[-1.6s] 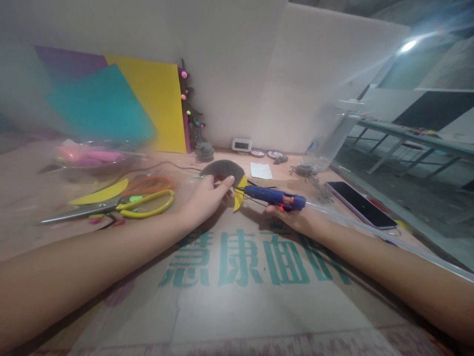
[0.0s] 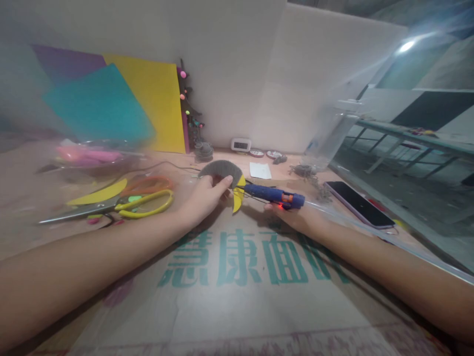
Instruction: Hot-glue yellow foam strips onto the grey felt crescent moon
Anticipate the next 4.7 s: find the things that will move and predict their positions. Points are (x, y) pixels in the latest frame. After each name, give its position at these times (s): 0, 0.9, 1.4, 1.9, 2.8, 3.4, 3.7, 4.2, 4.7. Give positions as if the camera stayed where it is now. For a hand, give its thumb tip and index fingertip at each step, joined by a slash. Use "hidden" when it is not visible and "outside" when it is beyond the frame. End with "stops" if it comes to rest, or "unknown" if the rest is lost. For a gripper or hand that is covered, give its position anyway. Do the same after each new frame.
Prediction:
blue hot glue gun: (276, 196) (278, 192) (280, 189) hidden hidden (283, 160) stops
right hand: (265, 204)/(272, 207) (268, 199)/(272, 203) (269, 201)/(269, 191) unknown

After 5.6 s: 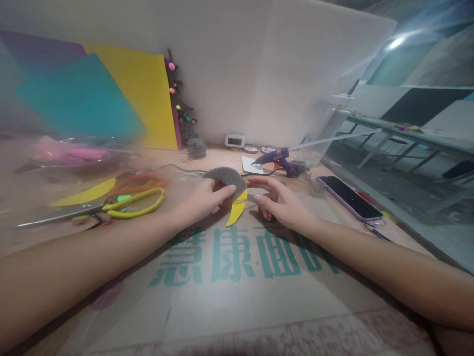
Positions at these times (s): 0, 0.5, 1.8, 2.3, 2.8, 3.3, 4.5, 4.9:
grey and yellow crescent moon: (236, 180) (236, 183) hidden (240, 188) (241, 189) (243, 188) (244, 187) (239, 181)
right hand: (254, 196)/(248, 182) (252, 199)/(251, 201) (253, 196)/(254, 199) (255, 195)/(254, 199) (252, 199)/(249, 201) (252, 202)/(255, 208) (263, 184)/(252, 200) (267, 183)/(262, 182)

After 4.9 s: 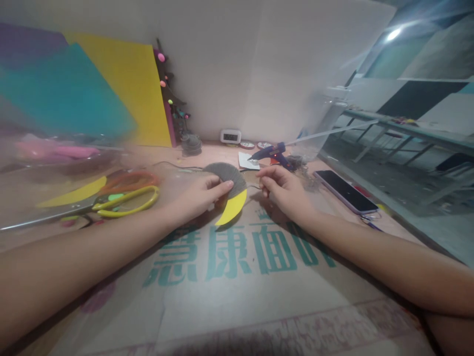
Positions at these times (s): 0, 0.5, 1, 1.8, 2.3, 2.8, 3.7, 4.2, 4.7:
grey and yellow crescent moon: (234, 177) (232, 175) (234, 176) (234, 177) (239, 187) (238, 187) (242, 183) (244, 181) (244, 180)
left hand: (233, 183)/(220, 198) (232, 181)/(220, 195) (233, 181)/(220, 197) (234, 183)/(220, 199) (240, 194)/(227, 207) (241, 197)/(228, 211) (242, 199)/(232, 208) (235, 185)/(232, 200) (237, 194)/(234, 194)
right hand: (263, 178)/(258, 177) (261, 183)/(258, 180) (268, 191)/(265, 193) (258, 187)/(254, 186) (242, 206)/(242, 203) (245, 203)/(247, 209) (250, 193)/(254, 202) (251, 191)/(254, 199) (251, 190)/(253, 197)

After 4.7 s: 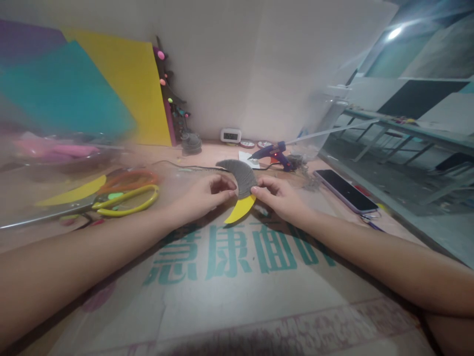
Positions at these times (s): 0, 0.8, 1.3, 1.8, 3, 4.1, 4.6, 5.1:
left hand: (237, 193)/(234, 193) (234, 193)/(233, 191) (242, 197)/(232, 205) (239, 199)/(230, 208) (238, 191)/(229, 204) (239, 193)/(230, 204) (238, 193)/(228, 204) (236, 187)/(226, 200)

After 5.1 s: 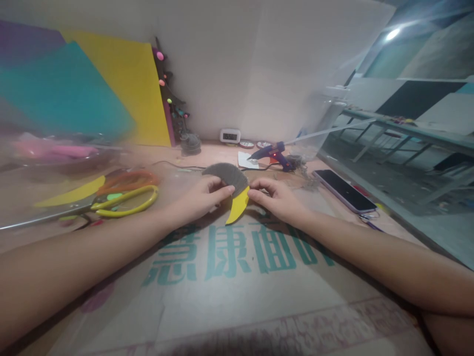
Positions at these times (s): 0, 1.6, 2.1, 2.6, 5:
grey and yellow crescent moon: (236, 178) (229, 178) (230, 179) (222, 171) (218, 169)
blue hot glue gun: (270, 150) (271, 151) (274, 147) (291, 145) (266, 187)
left hand: (236, 187)/(226, 200) (234, 183)/(226, 193) (234, 184)/(227, 194) (227, 178)/(224, 184) (225, 175)/(221, 181)
right hand: (247, 192)/(248, 196) (282, 160)/(287, 153) (282, 164)/(282, 153) (281, 154)/(279, 161) (253, 194)/(257, 187)

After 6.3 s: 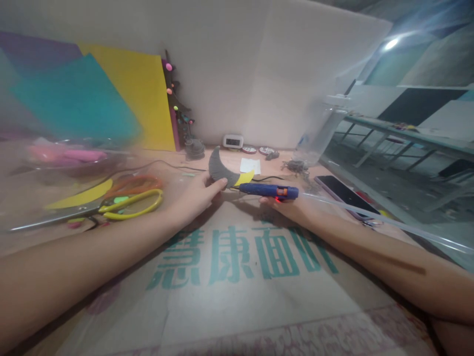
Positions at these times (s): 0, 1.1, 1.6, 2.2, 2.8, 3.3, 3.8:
blue hot glue gun: (270, 191) (270, 189) (272, 186) (274, 183) (276, 179) (278, 175) (279, 161)
right hand: (259, 198)/(262, 196) (259, 195)/(262, 190) (261, 192)/(266, 190) (264, 189)/(272, 188) unknown

